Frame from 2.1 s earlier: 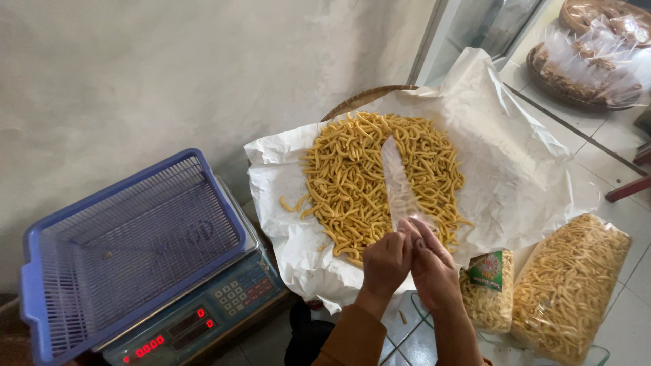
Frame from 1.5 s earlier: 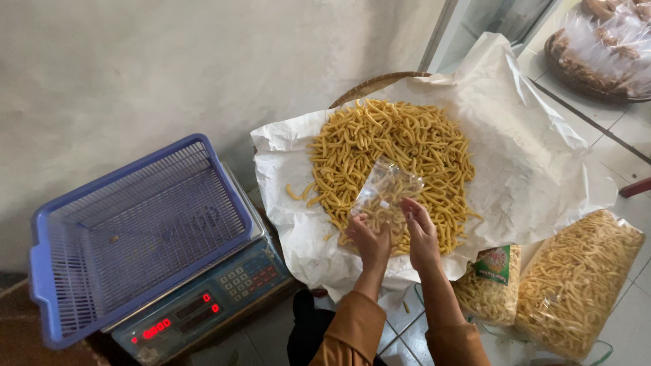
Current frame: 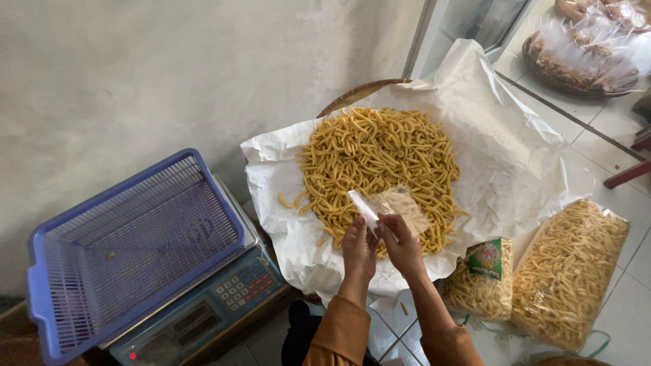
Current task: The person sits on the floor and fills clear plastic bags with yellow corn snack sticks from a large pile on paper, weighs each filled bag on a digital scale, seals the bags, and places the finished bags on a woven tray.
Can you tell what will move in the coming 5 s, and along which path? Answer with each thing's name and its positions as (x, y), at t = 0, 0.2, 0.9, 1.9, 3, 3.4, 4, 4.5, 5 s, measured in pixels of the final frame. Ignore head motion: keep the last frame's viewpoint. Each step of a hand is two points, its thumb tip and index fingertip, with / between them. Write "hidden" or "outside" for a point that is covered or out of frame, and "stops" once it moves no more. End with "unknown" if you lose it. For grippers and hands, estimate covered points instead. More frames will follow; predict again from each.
clear plastic snack bag: (391, 210) (395, 209) (395, 214) (386, 199) (420, 258) (411, 272) (401, 269) (373, 250) (340, 219)
left hand: (360, 216)/(366, 216) (365, 219)/(369, 216) (376, 222)/(376, 222) (395, 233)/(392, 230) (369, 222)/(369, 211) (363, 227)/(370, 211) (370, 225)/(360, 213) (340, 215)/(330, 205) (287, 218)/(312, 201)
right hand: (381, 226)/(382, 220) (384, 227)/(382, 220) (391, 231)/(388, 226) (399, 246)/(394, 231) (397, 241)/(392, 225) (383, 251)/(375, 229) (375, 249)/(375, 220) (382, 268)/(371, 250) (445, 191)/(446, 184)

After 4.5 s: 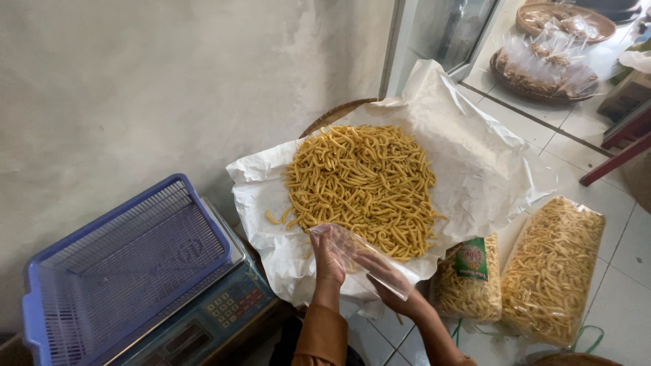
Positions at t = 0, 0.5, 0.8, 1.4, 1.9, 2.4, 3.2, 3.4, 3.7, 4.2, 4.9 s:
clear plastic snack bag: (361, 260) (327, 232) (322, 232) (334, 217) (342, 211) (339, 210) (334, 210) (335, 209) (336, 210) (342, 210) (347, 208)
handful of yellow snack sticks: hidden hidden (408, 179) (386, 199) (397, 157) (358, 186) (324, 224) (323, 224) (326, 224) (327, 226) hidden
handful of yellow snack sticks: hidden hidden hidden hidden hidden hidden hidden hidden hidden (407, 181) (380, 178)
left hand: (327, 228)/(318, 220) (275, 235)/(299, 217) (270, 236)/(297, 220) (280, 235)/(301, 214) (285, 231)/(305, 216) (286, 235)/(308, 217) (283, 232)/(309, 211) (282, 230)/(310, 208) (285, 233)/(311, 212) (288, 233)/(312, 214) (294, 233)/(317, 212)
right hand: (370, 276)/(357, 259) (424, 198)/(425, 191) (387, 171)/(412, 160) (383, 191)/(392, 181) (388, 164)/(411, 144) (369, 190)/(367, 173) (372, 221)/(388, 196) (348, 261)/(355, 217) (357, 243)/(356, 214) (399, 180)/(410, 170) (393, 172)/(383, 156)

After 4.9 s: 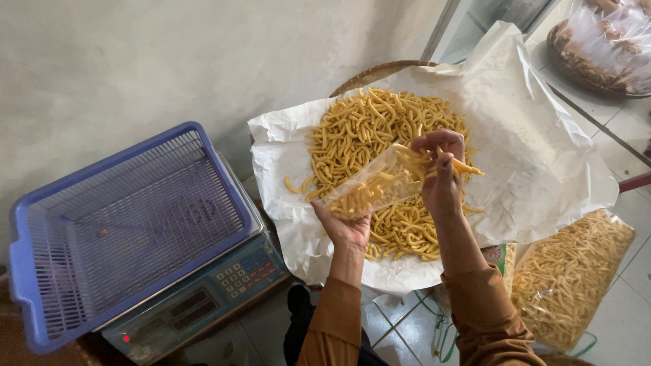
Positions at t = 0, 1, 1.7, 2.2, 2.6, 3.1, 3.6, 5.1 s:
clear plastic snack bag: (371, 184) (363, 182) (369, 182) (374, 182) (373, 187) (402, 192) (408, 180) (374, 169)
handful of yellow snack sticks: hidden hidden (419, 175) (429, 155) (390, 178) hidden hidden hidden
left hand: (310, 203)/(337, 183) (309, 202)/(341, 178) (307, 206)/(333, 184) (309, 206)/(334, 182) (321, 205)/(337, 201) (375, 200)/(367, 189) (372, 203)/(369, 185) (337, 203)/(338, 183)
right hand: (447, 160)/(433, 137) (383, 193)/(406, 160) (414, 164)/(417, 155) (424, 160)/(433, 141) (402, 193)/(388, 165) (432, 187)/(404, 167) (439, 153)/(421, 138) (381, 188)/(380, 176)

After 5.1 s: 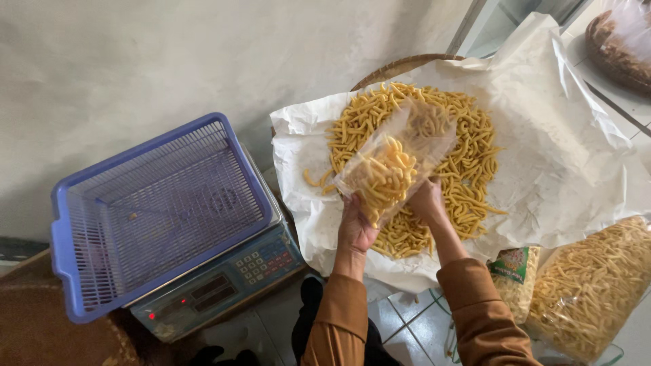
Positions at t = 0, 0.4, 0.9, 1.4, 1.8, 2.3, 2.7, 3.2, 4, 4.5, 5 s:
clear plastic snack bag: (394, 165) (402, 170) (401, 169) (407, 165) (411, 174) (409, 179) (397, 165) (382, 161) (400, 171) (409, 173) (413, 175)
handful of yellow snack sticks: hidden (509, 122) (483, 110) (475, 108) (443, 151) hidden hidden hidden hidden hidden hidden
handful of yellow snack sticks: hidden hidden hidden hidden hidden hidden hidden hidden (449, 114) (437, 151) (437, 157)
left hand: (354, 197)/(357, 178) (363, 197)/(363, 181) (364, 197)/(367, 182) (367, 196)/(369, 182) (375, 197)/(377, 183) (372, 193)/(379, 183) (366, 196)/(375, 182) (353, 195)/(362, 181) (370, 196)/(369, 178) (383, 198)/(376, 185) (356, 193)/(383, 178)
right hand: (399, 185)/(399, 172) (501, 116)/(519, 100) (451, 125)/(479, 89) (466, 114)/(471, 96) (446, 157)/(435, 142) (430, 169)/(419, 150) (487, 116)/(479, 109) (375, 207)/(380, 177) (438, 140)/(442, 120) (443, 160)/(429, 136) (469, 146)/(455, 131)

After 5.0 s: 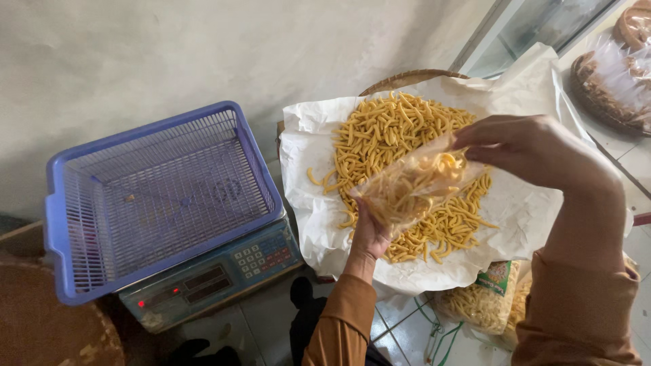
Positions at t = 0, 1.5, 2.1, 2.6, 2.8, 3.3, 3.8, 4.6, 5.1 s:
clear plastic snack bag: (417, 183) (150, 163) (189, 225) (189, 225) (189, 225) (189, 225) (185, 221) (202, 216) (207, 215)
few yellow snack sticks: hidden hidden hidden hidden hidden hidden hidden (212, 208) (225, 240)
left hand: (356, 196)/(382, 185) (288, 257)/(301, 252) (314, 260)/(318, 253) (323, 261)/(320, 255) (325, 258)/(322, 253) (243, 238)/(245, 233) (234, 254)/(227, 243) (245, 250)/(236, 243) (255, 251)/(234, 249)
right hand: (475, 159)/(463, 144) (211, 107)/(197, 113) (268, 231)/(231, 227) (399, 195)/(407, 173) (418, 201)/(434, 169) (268, 245)/(246, 235) (226, 218)/(187, 203) (244, 227)/(228, 221) (239, 236)/(237, 222)

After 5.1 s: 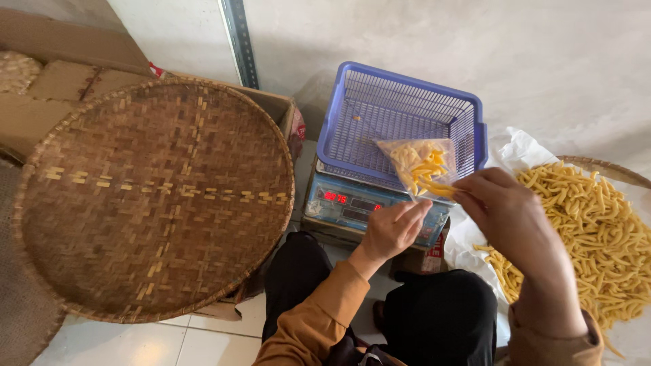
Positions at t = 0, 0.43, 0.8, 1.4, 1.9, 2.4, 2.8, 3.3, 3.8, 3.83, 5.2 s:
clear plastic snack bag: (420, 165) (419, 165) (419, 165) (423, 160) (260, 133) (54, 208) (40, 227) (68, 222) (68, 222) (68, 222) hidden
few yellow snack sticks: (440, 189) (557, 237) hidden hidden hidden hidden hidden hidden hidden hidden hidden
left hand: (427, 213)/(431, 200) (452, 274)/(464, 268) (451, 274)/(463, 268) (421, 149)/(416, 137) (195, 117)/(215, 113) outside/(17, 209) outside outside (88, 178)/(85, 174) (125, 176)/(119, 171) (462, 339)/(462, 333)
right hand: (457, 194)/(459, 183) (567, 247)/(567, 243) (536, 269)/(544, 271) (454, 235)/(454, 233) (467, 234)/(467, 236) (474, 233)/(474, 233) (471, 231)/(473, 228) (471, 236)/(472, 235) (555, 290)/(554, 289) (559, 300)/(559, 300) (497, 343)/(500, 338)

